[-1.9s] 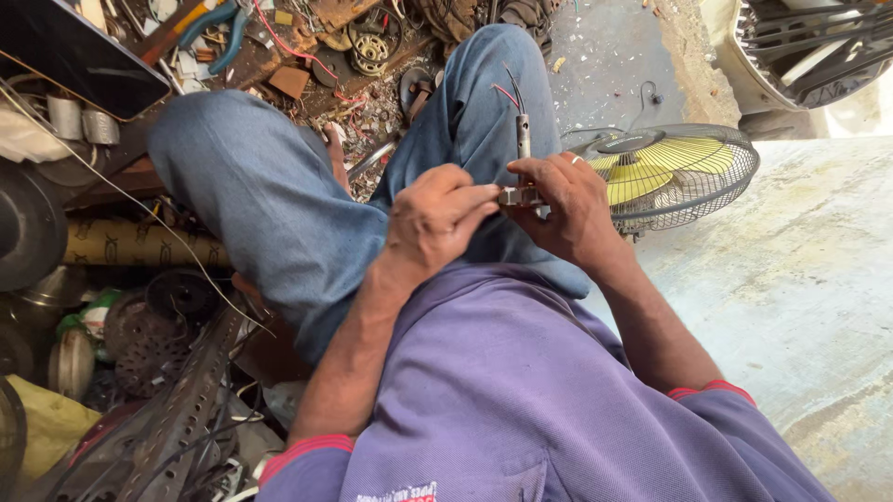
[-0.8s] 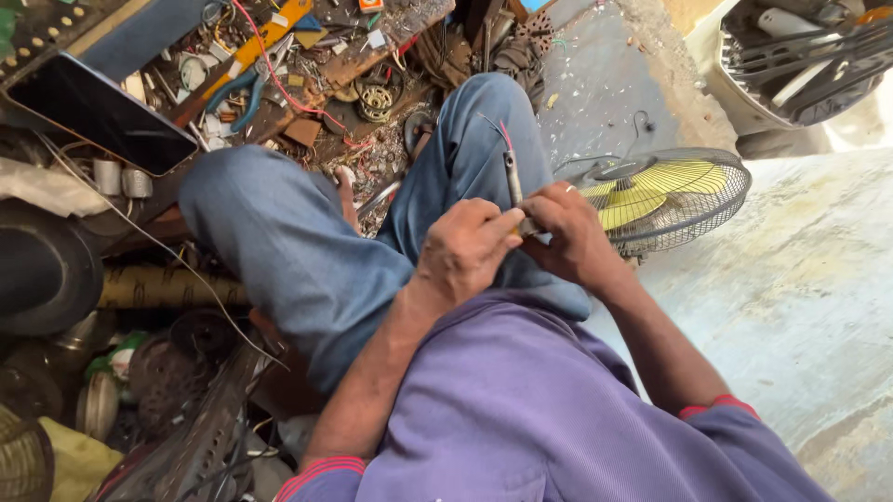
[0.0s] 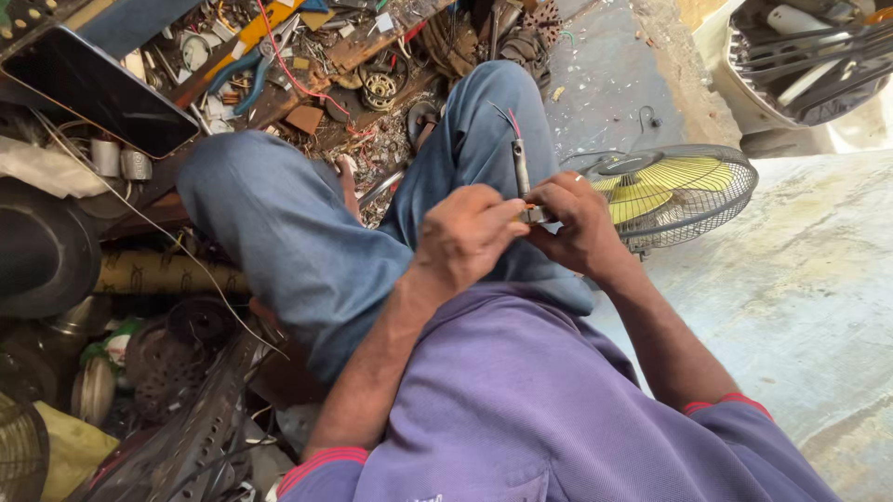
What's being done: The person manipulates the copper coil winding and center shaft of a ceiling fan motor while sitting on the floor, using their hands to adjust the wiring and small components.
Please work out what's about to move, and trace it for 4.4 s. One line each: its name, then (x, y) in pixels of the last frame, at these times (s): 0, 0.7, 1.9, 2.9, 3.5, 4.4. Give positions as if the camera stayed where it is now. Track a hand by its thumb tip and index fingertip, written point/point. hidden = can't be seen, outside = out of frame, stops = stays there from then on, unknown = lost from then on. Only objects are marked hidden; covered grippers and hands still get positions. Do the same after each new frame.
small yellow-handled tool: (520, 219) (484, 229) (464, 231) stops
left hand: (519, 232)/(515, 203) (501, 244)/(499, 211) stops

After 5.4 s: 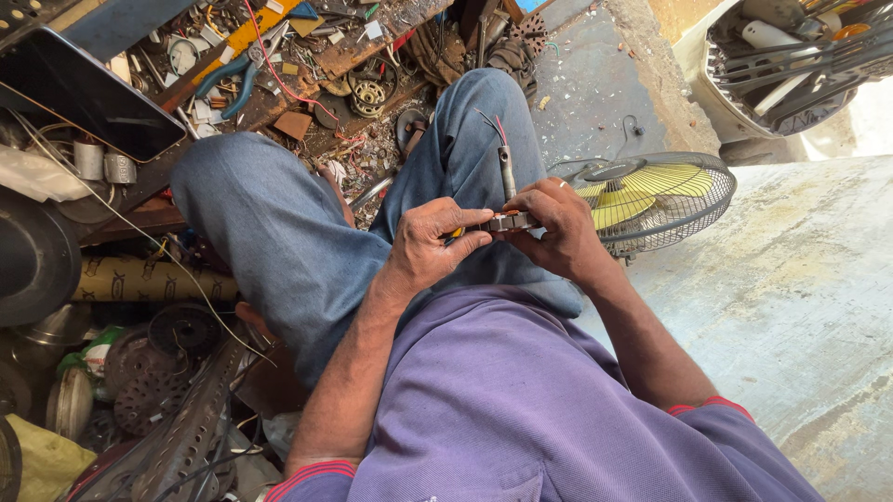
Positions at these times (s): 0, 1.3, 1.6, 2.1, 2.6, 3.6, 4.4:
fan motor stator with copper coils and shaft: (511, 220) (510, 221) (510, 221) (509, 221) (508, 222) (511, 243) (512, 242)
left hand: (489, 241)/(489, 213) (490, 242)/(489, 214) (490, 242)/(489, 213) (490, 243)/(489, 214) (486, 239)/(484, 209) (487, 257)/(488, 232) (488, 258)/(488, 231)
right hand: (497, 237)/(508, 211) (498, 236)/(509, 208) (498, 235)/(509, 209) (498, 236)/(509, 210) (498, 236)/(510, 210) (495, 267)/(503, 228) (496, 265)/(504, 227)

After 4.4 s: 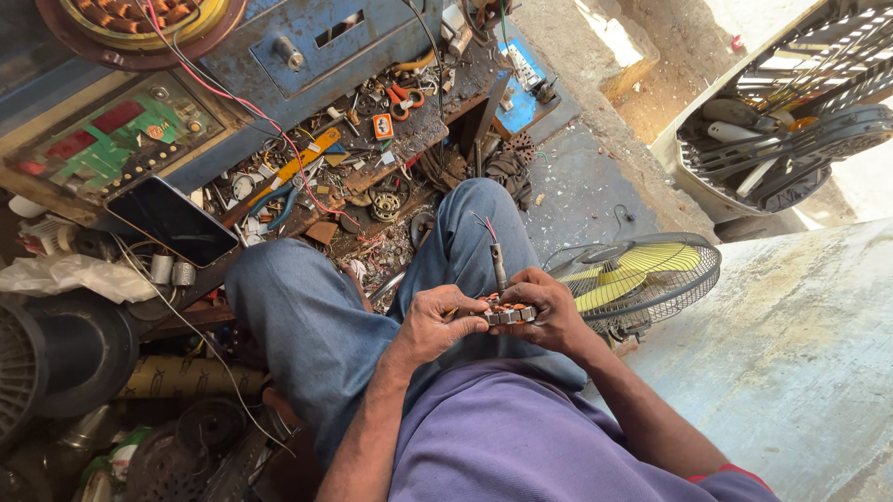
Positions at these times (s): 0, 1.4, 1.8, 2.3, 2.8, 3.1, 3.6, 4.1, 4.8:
right hand: (495, 335)/(500, 301) (475, 344)/(485, 292) (482, 339)/(484, 299) stops

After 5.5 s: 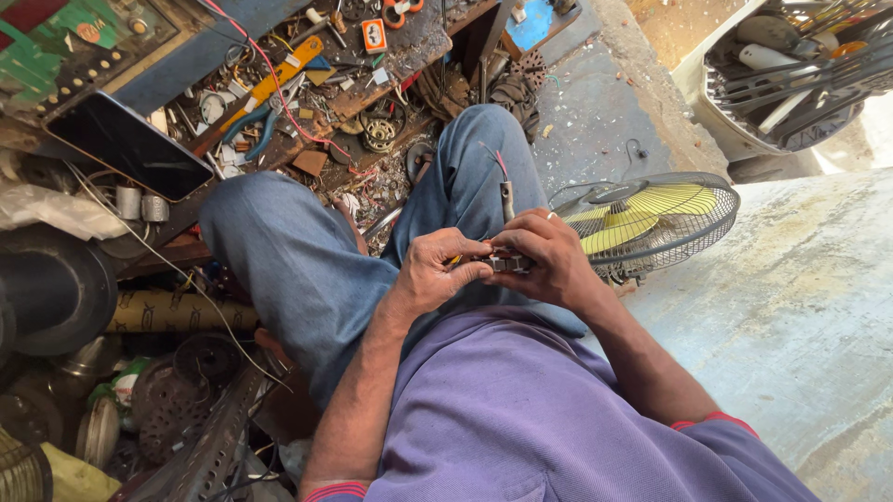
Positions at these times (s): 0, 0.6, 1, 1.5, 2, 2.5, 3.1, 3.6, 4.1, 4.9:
fan motor stator with copper coils and shaft: (509, 261) (499, 246) (513, 244) (522, 242) (502, 246) (506, 248) (502, 247) (519, 251) stops
small yellow-handled tool: (455, 259) (480, 250) (499, 242) (514, 241) (470, 242) (484, 244) (481, 251) (489, 258) (479, 255) (467, 249)
left hand: (489, 272)/(487, 246) (449, 240)/(458, 223) (505, 252)/(498, 238) (510, 254)/(502, 243) (475, 246)/(469, 244) (485, 256)/(480, 241) (482, 265)/(479, 244) (488, 272)/(483, 253) (476, 266)/(476, 248) (470, 251)/(465, 236)
right hand: (488, 282)/(495, 242) (490, 266)/(506, 234) (485, 258)/(501, 228) (485, 255)/(501, 229) (485, 261)/(503, 230) (488, 259)/(504, 233) (482, 259)/(494, 233) (508, 261)/(513, 234) (500, 264)/(507, 232) (506, 266)/(517, 229)

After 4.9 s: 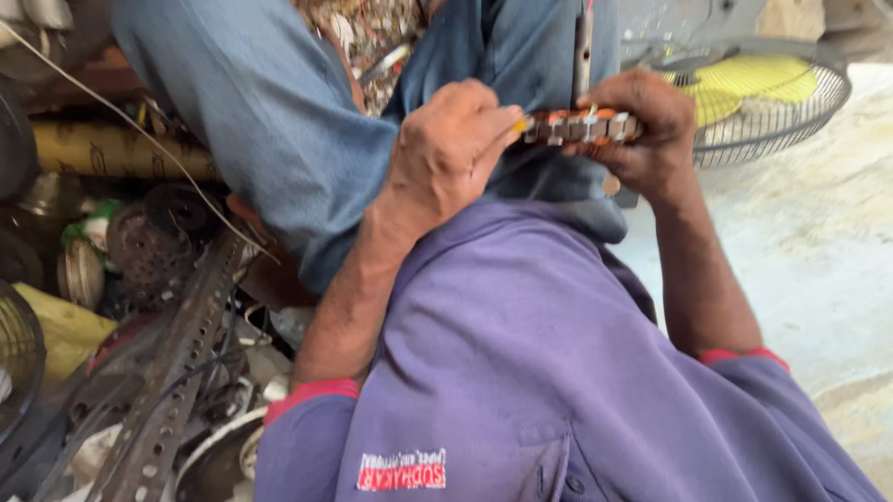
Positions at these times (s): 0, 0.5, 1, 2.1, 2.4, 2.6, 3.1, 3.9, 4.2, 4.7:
small yellow-handled tool: (520, 125) (570, 132) (567, 133) (574, 127) (570, 131) (573, 129) (569, 129) (575, 130) (549, 124) (562, 126)
left hand: (524, 130)/(522, 106) (566, 140)/(568, 122) (558, 141)/(565, 117) (569, 137)/(572, 115) (566, 141)/(568, 121) (570, 136)/(573, 119) (565, 139)/(565, 117) (576, 134)/(572, 118) (547, 128)/(541, 112) (554, 125)/(553, 118)
right hand: (560, 154)/(587, 103) (553, 155)/(578, 107) (559, 153)/(586, 103) (561, 150)/(587, 99) (561, 151)/(586, 103) (560, 147)/(585, 99) (565, 150)/(588, 101) (558, 151)/(584, 100) (546, 138)/(584, 102) (550, 135)/(581, 99)

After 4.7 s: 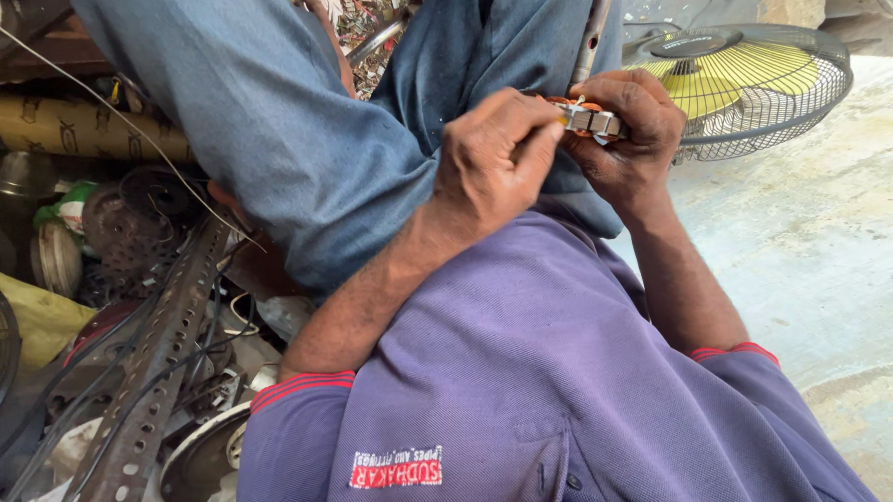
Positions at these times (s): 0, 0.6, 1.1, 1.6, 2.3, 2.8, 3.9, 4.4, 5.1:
small yellow-handled tool: (561, 121) (565, 123) (557, 113) (566, 116) (541, 103) (553, 116) (558, 120) (552, 124) (542, 121)
left hand: (553, 120)/(552, 113) (561, 126)/(558, 111) (553, 117)/(553, 99) (554, 126)/(562, 99) (531, 111)/(530, 91) (546, 121)/(546, 102) (553, 126)/(554, 108) (547, 128)/(547, 109) (538, 123)/(535, 108)

